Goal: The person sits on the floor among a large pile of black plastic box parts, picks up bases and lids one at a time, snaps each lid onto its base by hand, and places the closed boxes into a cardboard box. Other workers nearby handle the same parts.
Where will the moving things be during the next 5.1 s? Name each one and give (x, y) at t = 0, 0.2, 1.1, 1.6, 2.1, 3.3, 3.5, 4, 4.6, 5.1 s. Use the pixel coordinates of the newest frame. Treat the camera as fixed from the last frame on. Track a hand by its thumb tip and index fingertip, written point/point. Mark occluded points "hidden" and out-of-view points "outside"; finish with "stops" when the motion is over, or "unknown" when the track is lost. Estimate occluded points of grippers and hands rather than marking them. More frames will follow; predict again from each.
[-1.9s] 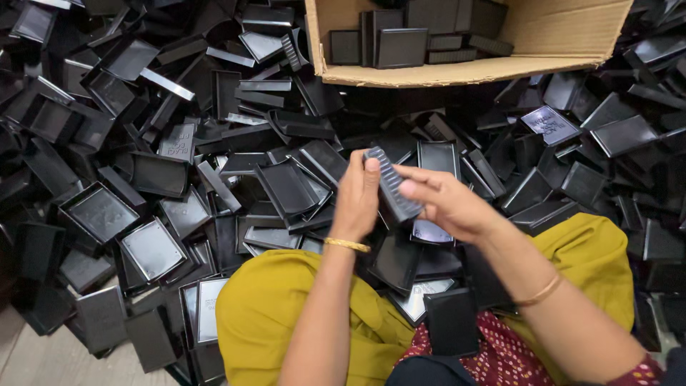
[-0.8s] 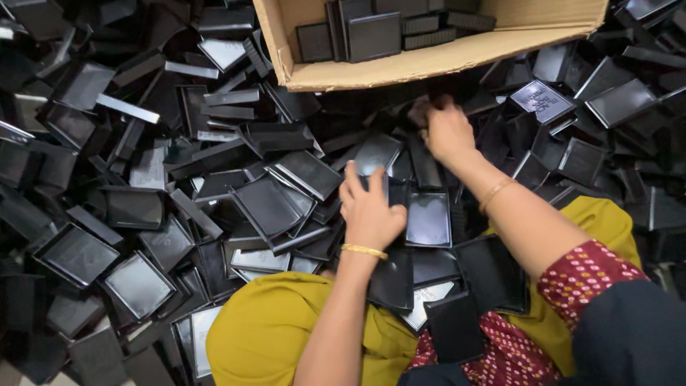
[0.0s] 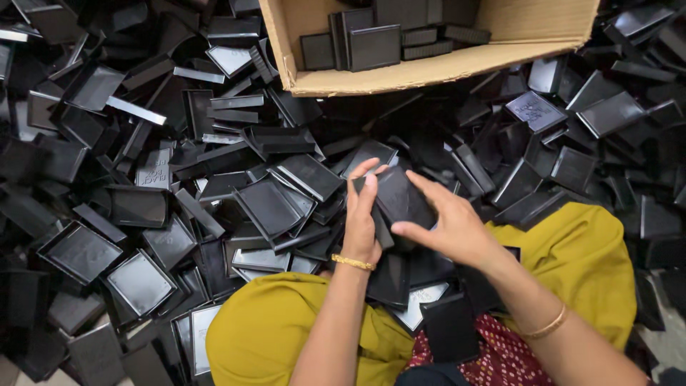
black ribbed plastic base: (376, 214) (389, 218) (386, 214) (414, 123) hidden hidden hidden hidden hidden hidden
black plastic lid: (405, 199) (410, 205) (399, 212) (415, 116) (423, 40) stops
black plastic lid: hidden hidden hidden hidden (401, 177) (386, 222) (389, 213) hidden hidden hidden
black ribbed plastic base: hidden hidden hidden hidden hidden hidden hidden hidden (348, 172) (362, 208)
black plastic lid: hidden hidden hidden hidden hidden hidden hidden hidden (419, 210) (435, 191)
left hand: (368, 178)/(377, 162) (371, 173)/(382, 162) (345, 180)/(375, 158) (340, 155)/(345, 156) (358, 162)/(345, 142) (354, 183)/(361, 181) (369, 183)/(354, 199) (260, 188)/(256, 186) (359, 184)/(344, 177) (323, 177)/(356, 164)
right hand: (401, 225)/(411, 172) (404, 234)/(417, 178) (400, 223)/(398, 183) (439, 121)/(441, 131) (394, 192)/(402, 153) (381, 221)/(365, 207) (395, 235)/(397, 217) (415, 150)/(414, 117) (423, 243)/(403, 203) (445, 196)/(445, 131)

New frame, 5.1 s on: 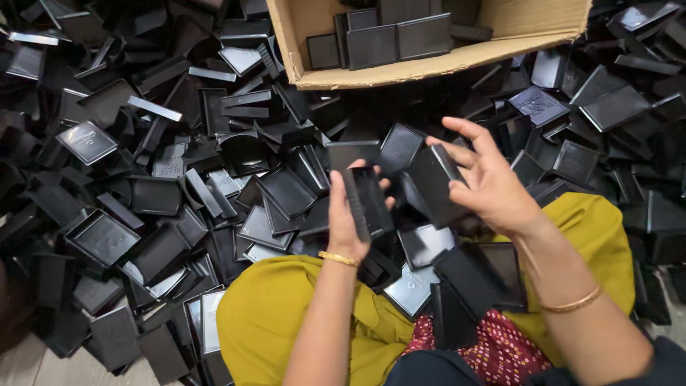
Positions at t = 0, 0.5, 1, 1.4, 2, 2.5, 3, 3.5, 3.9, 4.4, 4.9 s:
black ribbed plastic base: (367, 203) (379, 208) (377, 207) (385, 211) hidden hidden hidden hidden hidden hidden hidden
black plastic lid: (437, 184) (395, 189) (385, 205) (383, 223) hidden hidden hidden hidden hidden hidden hidden
black ribbed plastic base: hidden hidden hidden hidden (387, 186) (368, 174) (370, 197) (375, 204) (393, 216) hidden hidden
black plastic lid: hidden hidden hidden hidden (468, 208) (399, 180) (377, 190) (383, 202) (395, 207) hidden hidden
left hand: (329, 172)/(361, 159) (361, 181)/(379, 164) (349, 172)/(371, 162) (346, 172)/(353, 189) (373, 176)/(371, 169) (346, 165)/(359, 145) (314, 174)/(354, 155) (325, 173)/(361, 166) (358, 169)/(355, 188) (218, 170)/(218, 169) (386, 193)/(365, 172)
right hand: (447, 189)/(447, 125) (390, 219)/(406, 176) (393, 234)/(391, 193) (393, 236)/(398, 211) (471, 207)/(470, 192) (393, 212)/(409, 174) (381, 223)/(381, 178) (387, 218)/(382, 187) (407, 230)/(409, 211) (387, 152)/(389, 125) (422, 190)/(420, 162)

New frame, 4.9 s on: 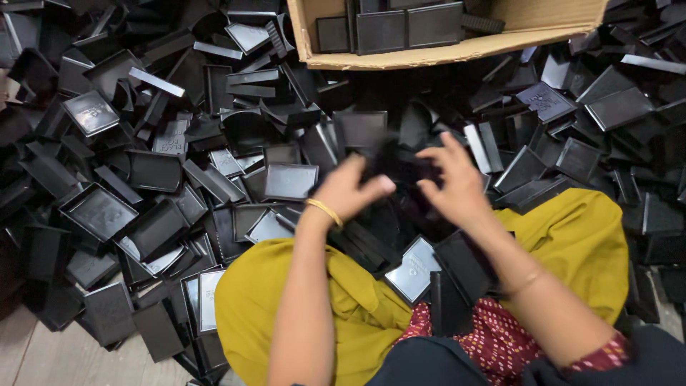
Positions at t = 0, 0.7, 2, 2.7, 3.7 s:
black ribbed plastic base: (377, 163) (335, 133) (382, 194) hidden hidden
black plastic lid: (423, 172) (452, 144) (380, 208) hidden hidden
black ribbed plastic base: hidden hidden hidden (271, 161) (360, 176)
black plastic lid: hidden hidden hidden (395, 174) (376, 171)
left hand: (387, 183)/(367, 161) (325, 146)/(323, 132) (334, 154)/(352, 174) (265, 190)/(248, 167) (323, 151)/(356, 136)
right hand: (423, 182)/(423, 154) (486, 162)/(485, 143) (389, 220)/(399, 200) (406, 186)/(408, 157) (378, 203)/(378, 158)

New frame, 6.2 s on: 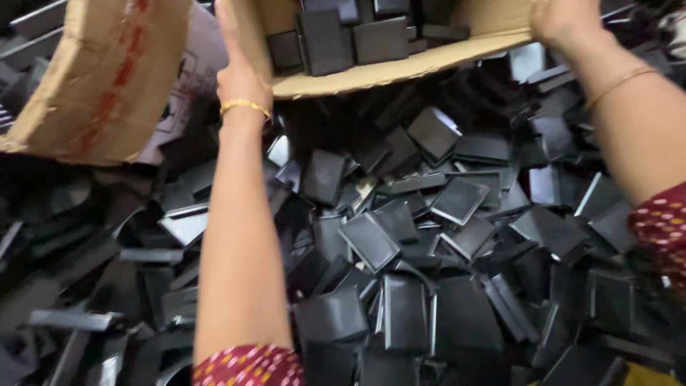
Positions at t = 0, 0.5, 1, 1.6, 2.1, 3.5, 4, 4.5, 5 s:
open cardboard box: (391, 41) (388, 110) (365, 113) (365, 113) (365, 113) (375, 122) (412, 148) stops
left hand: (255, 70)/outside (212, 185)/(167, 82) unknown

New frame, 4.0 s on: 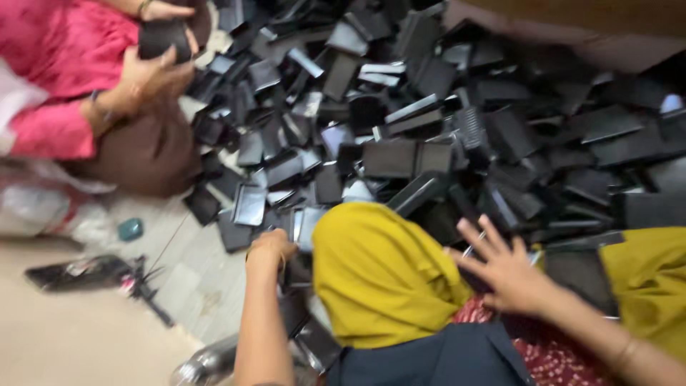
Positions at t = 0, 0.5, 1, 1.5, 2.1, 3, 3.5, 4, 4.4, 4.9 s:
black plastic lid: hidden hidden hidden hidden (362, 105) (391, 209) (426, 216) (427, 223) (538, 51) hidden
black ribbed plastic base: hidden hidden hidden hidden hidden (561, 182) (439, 212) (426, 232) (538, 57) hidden
black plastic box part: hidden hidden hidden (472, 146) (511, 131) hidden hidden hidden hidden hidden
black plastic lid: hidden hidden hidden hidden hidden (504, 155) (504, 155) (504, 155) (504, 155) (522, 178)
left hand: (308, 241)/(292, 241) (382, 290)/(368, 284) (343, 265)/(329, 262) (416, 255)/(408, 243) (360, 96)/(349, 64) (359, 196)/(376, 177) (397, 196)/(411, 176) (413, 200)/(399, 209) (433, 183)/(410, 169) (401, 192)/(397, 167)
right hand: (484, 308)/(442, 253) (438, 185)/(417, 135) (439, 224)/(412, 180) (481, 152)/(485, 126) (512, 122)/(528, 100) (530, 201)/(582, 154) (421, 216)/(444, 183) (451, 225)/(437, 227) (543, 113)/(544, 110) (513, 205)/(527, 171)

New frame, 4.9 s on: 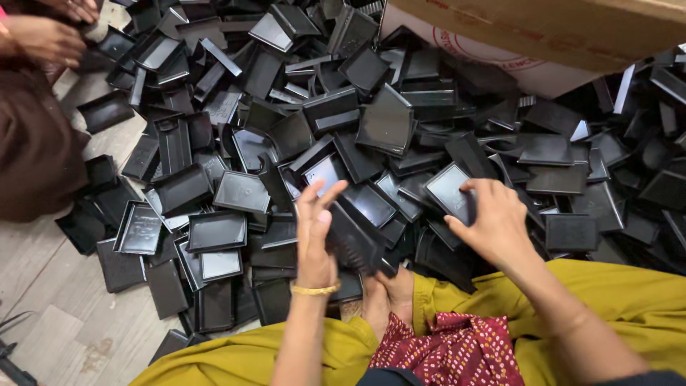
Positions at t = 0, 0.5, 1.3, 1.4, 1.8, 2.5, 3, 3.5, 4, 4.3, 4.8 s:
black ribbed plastic base: (354, 238) (387, 239) hidden hidden hidden hidden hidden hidden hidden hidden hidden
black plastic lid: (454, 193) (395, 237) hidden hidden hidden hidden hidden hidden hidden hidden hidden
closed black plastic box: hidden hidden hidden hidden hidden hidden (417, 136) outside hidden hidden hidden
black ribbed plastic base: hidden hidden hidden hidden hidden hidden hidden hidden (443, 74) (384, 133) (363, 210)
left hand: (333, 214)/(330, 183) (357, 202)/(383, 198) (415, 178)/(416, 161) (415, 167)/(416, 149) (361, 209)/(350, 197) (420, 248)/(422, 207) (365, 255)/(381, 234) (357, 255)/(377, 233) (360, 256)/(379, 236) (359, 256)/(377, 236) (306, 247)/(328, 216)
right hand: (446, 220)/(459, 187) (402, 258)/(397, 229) (527, 113)/(523, 95) (481, 157)/(485, 137) (440, 218)/(445, 211) (505, 67)/(498, 40) (433, 148)/(416, 121) outside (432, 85)/(445, 60) (420, 134)/(409, 103) (389, 230)/(381, 216)

